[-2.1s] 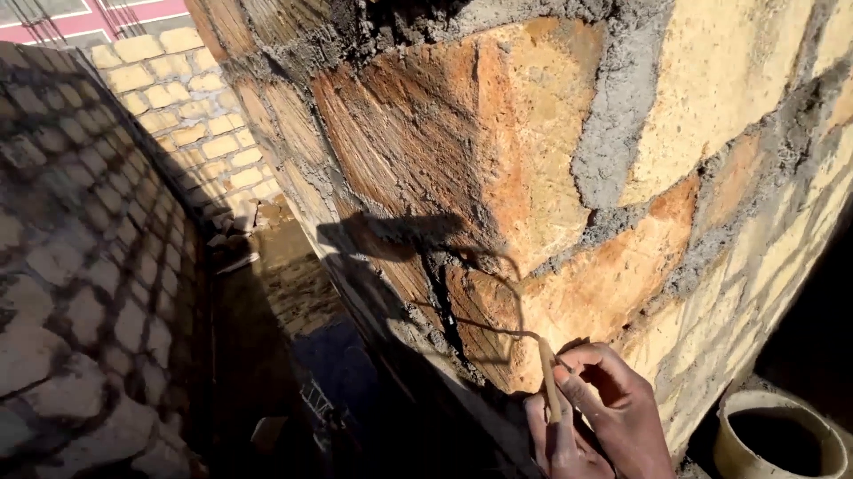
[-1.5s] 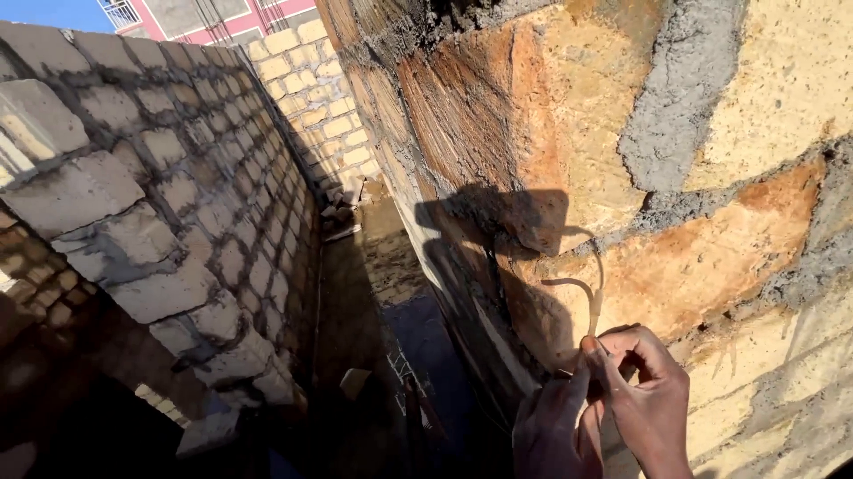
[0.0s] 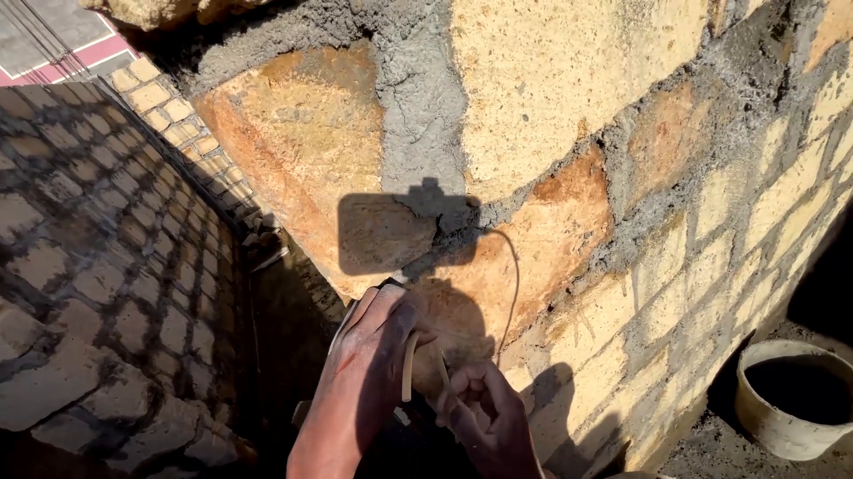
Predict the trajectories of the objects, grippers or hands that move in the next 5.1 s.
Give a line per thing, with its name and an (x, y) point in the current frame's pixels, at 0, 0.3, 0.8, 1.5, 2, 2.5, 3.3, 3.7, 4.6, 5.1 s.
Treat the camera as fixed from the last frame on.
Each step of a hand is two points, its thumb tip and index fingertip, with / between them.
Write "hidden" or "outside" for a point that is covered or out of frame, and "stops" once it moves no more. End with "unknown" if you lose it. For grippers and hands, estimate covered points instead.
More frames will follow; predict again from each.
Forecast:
thin translucent water-level hose: (408, 366) (408, 367) (430, 384) (411, 392) (417, 395) (418, 393) (417, 402) (410, 393) (416, 397) (411, 385)
small dark nail: (444, 373) (443, 361) (447, 367) (446, 363) (449, 363) (451, 362) (448, 359) (444, 360) (452, 357) (444, 364)
left hand: (414, 314)/(414, 281) (420, 320)/(426, 327) (446, 332)/(434, 325) (446, 336)/(445, 320) (452, 329)/(440, 326) (454, 334)/(434, 328) (447, 330)/(426, 336) (445, 335)/(429, 312) (430, 328)/(429, 305) (454, 327)/(440, 318)
right hand: (450, 389)/(458, 396) (467, 381)/(458, 366) (463, 371)/(449, 355) (472, 375)/(453, 360) (468, 373)/(454, 354) (469, 375)/(455, 350) (469, 371)/(448, 356) (469, 373)/(453, 359) (470, 374)/(463, 370) (470, 374)/(458, 369)

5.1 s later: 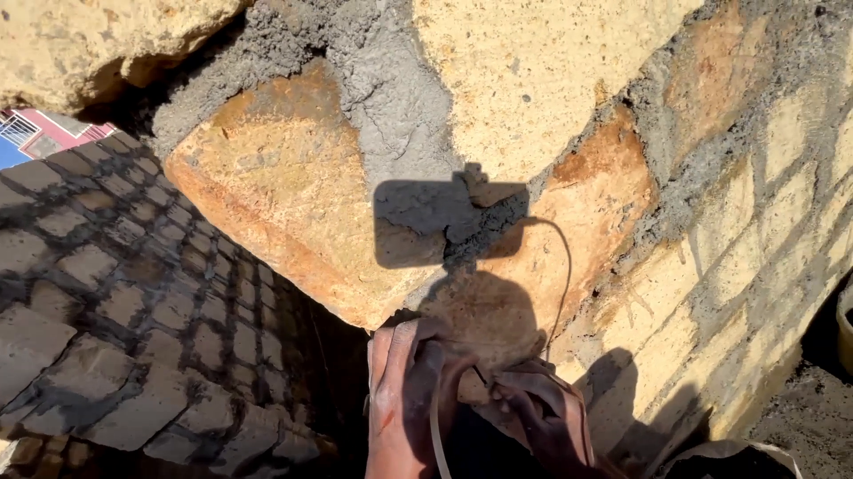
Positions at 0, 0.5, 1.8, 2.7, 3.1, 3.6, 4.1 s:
thin translucent water-level hose: (436, 428) (431, 418) (431, 402) (429, 400) (428, 404) stops
left hand: (475, 355)/(458, 349) (455, 360)/(458, 356) (460, 341)/(461, 366) (454, 341)/(455, 367) (457, 338)/(457, 369) (461, 351)/(460, 357) (461, 338)/(470, 358)

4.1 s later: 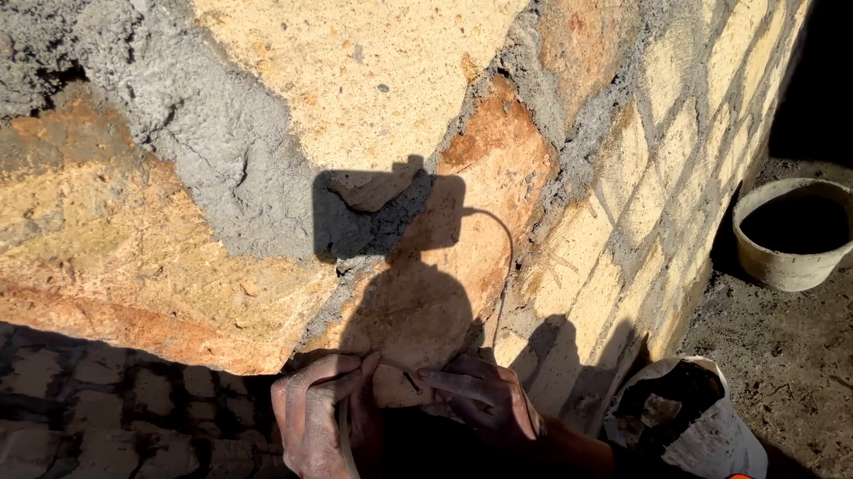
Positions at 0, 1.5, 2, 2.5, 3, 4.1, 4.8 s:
thin translucent water-level hose: (345, 439) (407, 396) (378, 445) outside outside (365, 405) (370, 407)
small dark nail: (412, 382) hidden hidden hidden hidden (435, 379) (428, 379)
left hand: (368, 355)/(379, 375) (354, 337)/(335, 330) unknown
right hand: (446, 385)/(424, 372) (436, 364)/(438, 355) unknown

